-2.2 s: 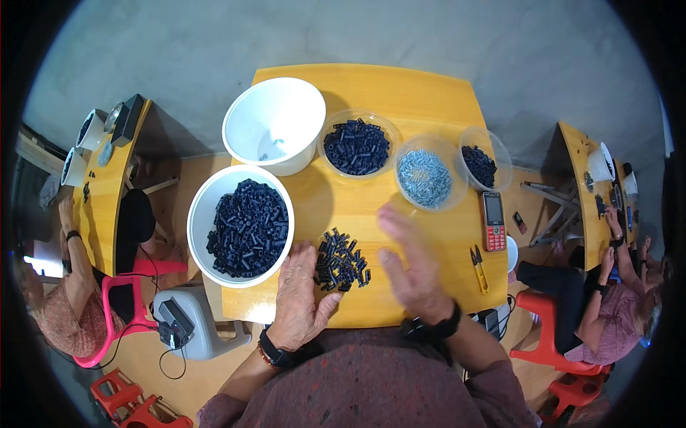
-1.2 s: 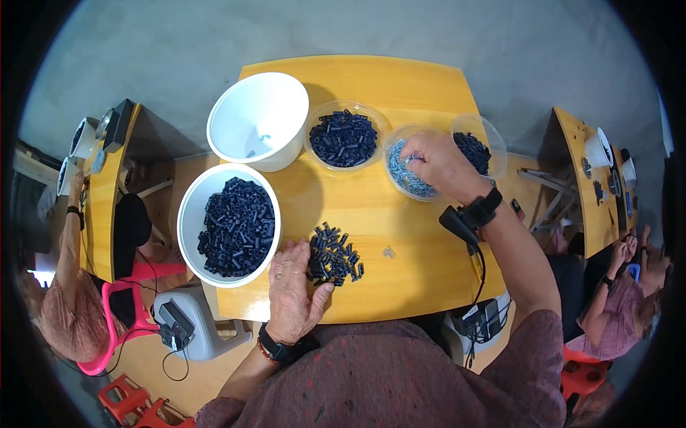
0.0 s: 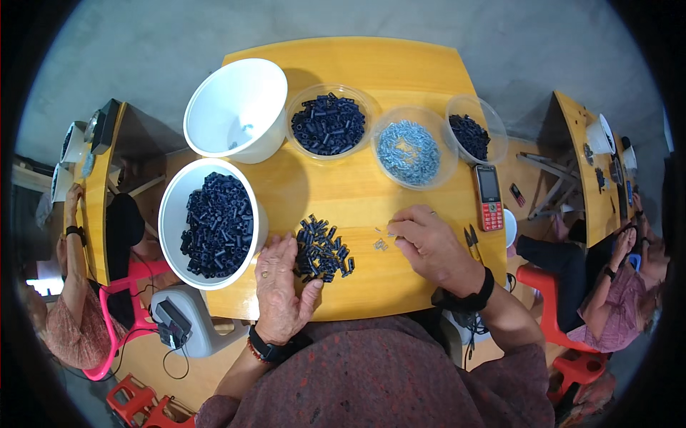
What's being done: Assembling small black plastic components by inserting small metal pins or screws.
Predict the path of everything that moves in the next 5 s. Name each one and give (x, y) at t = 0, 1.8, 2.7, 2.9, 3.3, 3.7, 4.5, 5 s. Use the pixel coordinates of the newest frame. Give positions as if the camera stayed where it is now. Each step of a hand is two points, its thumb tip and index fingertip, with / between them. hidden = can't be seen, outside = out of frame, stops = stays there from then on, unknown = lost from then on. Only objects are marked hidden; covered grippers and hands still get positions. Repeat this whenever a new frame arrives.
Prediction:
right hand: (405, 241)/(396, 231) (417, 232)/(404, 223) (414, 236)/(400, 230) (415, 239)/(400, 233) (411, 245)/(399, 239) (410, 244)/(397, 241) (402, 246)/(397, 240) (404, 246)/(401, 242)

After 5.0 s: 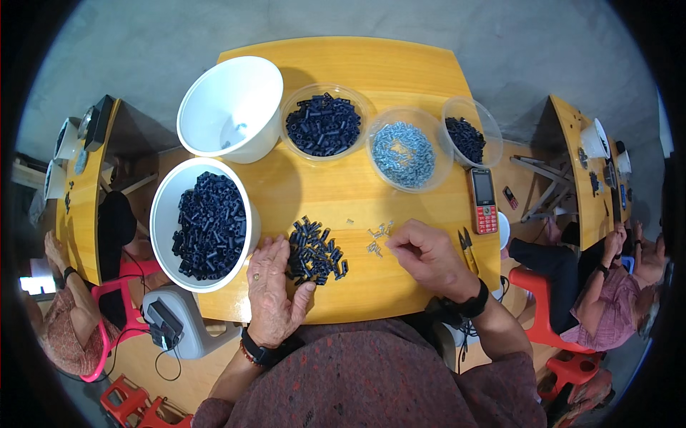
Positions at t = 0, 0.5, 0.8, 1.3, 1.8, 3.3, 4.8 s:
small silver spring: (387, 245) (361, 274) (340, 285) (338, 290) hidden hidden hidden
left hand: (311, 283)/(285, 244) (320, 287)/(313, 273) (337, 289)/(333, 280) (337, 291)/(330, 292) (345, 289)/(342, 288) (284, 278)/(279, 279) (314, 289)/(317, 283)
right hand: (398, 248)/(395, 245) (366, 276)/(365, 269) (347, 289)/(348, 281) (346, 292)/(348, 285) (414, 239)/(413, 235) (400, 260)/(405, 256) (391, 281)/(390, 277)

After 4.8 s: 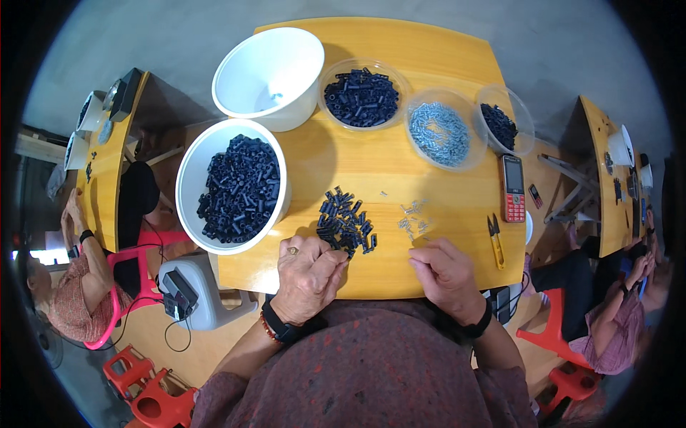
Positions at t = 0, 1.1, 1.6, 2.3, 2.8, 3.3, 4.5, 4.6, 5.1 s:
black plastic sleeve: hidden (332, 254) (342, 255) (349, 258) (346, 256) (330, 254) (330, 262) (332, 262) (338, 262)
small black plastic pin: hidden hidden hidden hidden hidden hidden (367, 262) (369, 264) (343, 262)
left hand: (339, 264)/(343, 257) (330, 256)/(334, 239) (337, 258)/(334, 251) (343, 256)/(343, 257) (339, 254)/(339, 256) (323, 254)/(325, 251) (320, 258)/(328, 258) (322, 257)/(330, 258) (328, 256)/(336, 259)
right hand: (417, 261)/(417, 256) (419, 260)/(422, 258) (363, 256)/(360, 250) (360, 258)/(354, 246) (361, 260)/(359, 254) (386, 241)/(380, 238) (383, 267)/(379, 262) (381, 267)/(376, 261) (354, 265)/(353, 260)

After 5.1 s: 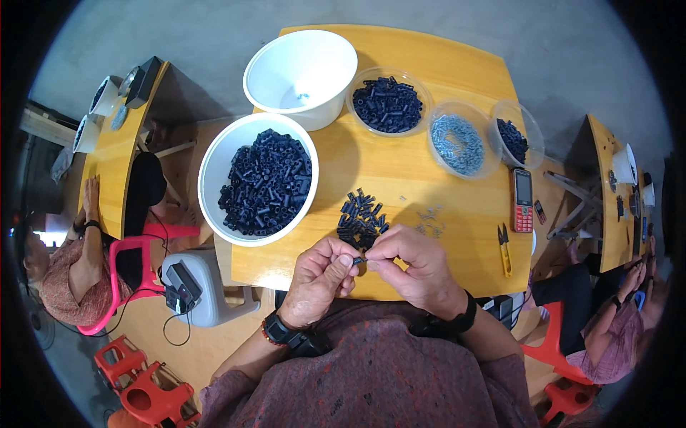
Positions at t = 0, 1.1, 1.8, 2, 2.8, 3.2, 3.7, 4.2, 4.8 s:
black plastic sleeve: (357, 261) (355, 260) (350, 252) (353, 254) (356, 256) (356, 260) (361, 263) (364, 273) (368, 283)
left hand: (348, 255)/(355, 258) (347, 254)/(353, 256) (340, 248)/(346, 250) (341, 249)/(350, 252) (349, 260)/(353, 253) (347, 261)/(352, 254) (351, 264)/(354, 258) (365, 290)/(368, 289) (357, 283)/(360, 284)
right hand: (373, 264)/(374, 259) (373, 259)/(373, 256) (368, 267)/(365, 246) (356, 274)/(358, 245) (359, 273)/(360, 247) (366, 264)/(359, 249) (362, 281)/(362, 250) (365, 300)/(372, 288) (369, 294)/(368, 271)

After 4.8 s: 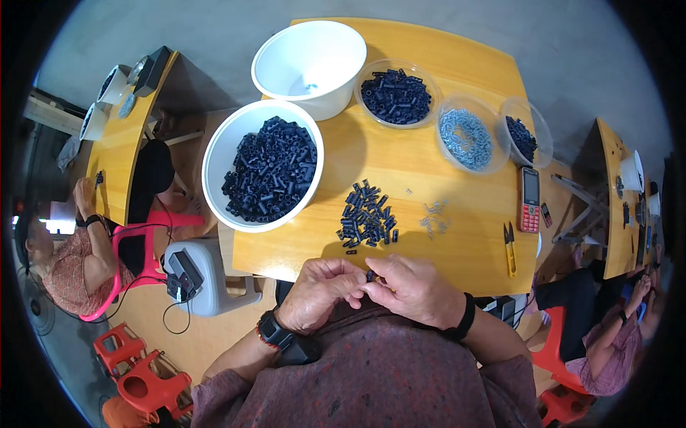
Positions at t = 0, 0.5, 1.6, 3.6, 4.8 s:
black plastic sleeve: (370, 276) (365, 283) (396, 244) (372, 265) (373, 264)
left hand: (359, 276)/(363, 277) (358, 278)/(361, 282) (214, 263)/(208, 263) (368, 270)/(369, 261) (369, 268)/(367, 263)
right hand: (371, 287)/(371, 264) (364, 294)/(368, 280) (404, 248)/(404, 243) (401, 267)/(397, 260) (384, 261)/(383, 257)

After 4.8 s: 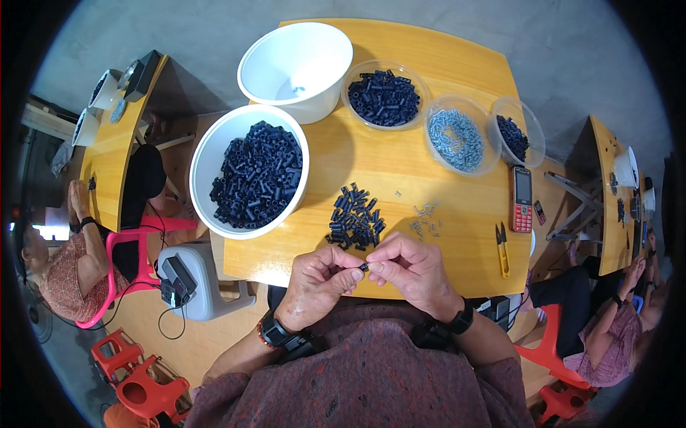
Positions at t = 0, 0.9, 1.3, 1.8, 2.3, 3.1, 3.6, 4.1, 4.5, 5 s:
black plastic sleeve: (363, 267) (363, 281) (355, 278) (301, 250) (333, 264) (355, 267) (354, 266) (354, 267) (352, 266) (350, 261)
small silver spring: (369, 264) (367, 279) (358, 276) (302, 248) (335, 262) hidden hidden hidden hidden hidden
small black plastic pin: hidden hidden hidden (339, 255) (348, 268) (360, 263) (359, 263) (358, 263) (355, 264) hidden
left hand: (359, 272)/(358, 267) (358, 282)/(360, 279) (349, 280)/(349, 277) (298, 253)/(296, 251) (326, 264)/(329, 259) (349, 269)/(353, 267) (348, 267)/(351, 267) (347, 268)/(350, 267) (350, 269)/(351, 268) (343, 263)/(347, 261)
right hand: (374, 265)/(373, 261) (375, 285)/(373, 281) (373, 280)/(369, 277) (355, 267)/(347, 260) (361, 274)/(359, 268) (370, 265)/(367, 258) (370, 262)/(366, 258) (367, 261)/(364, 258) (363, 263)/(360, 260) (358, 275)/(355, 252)

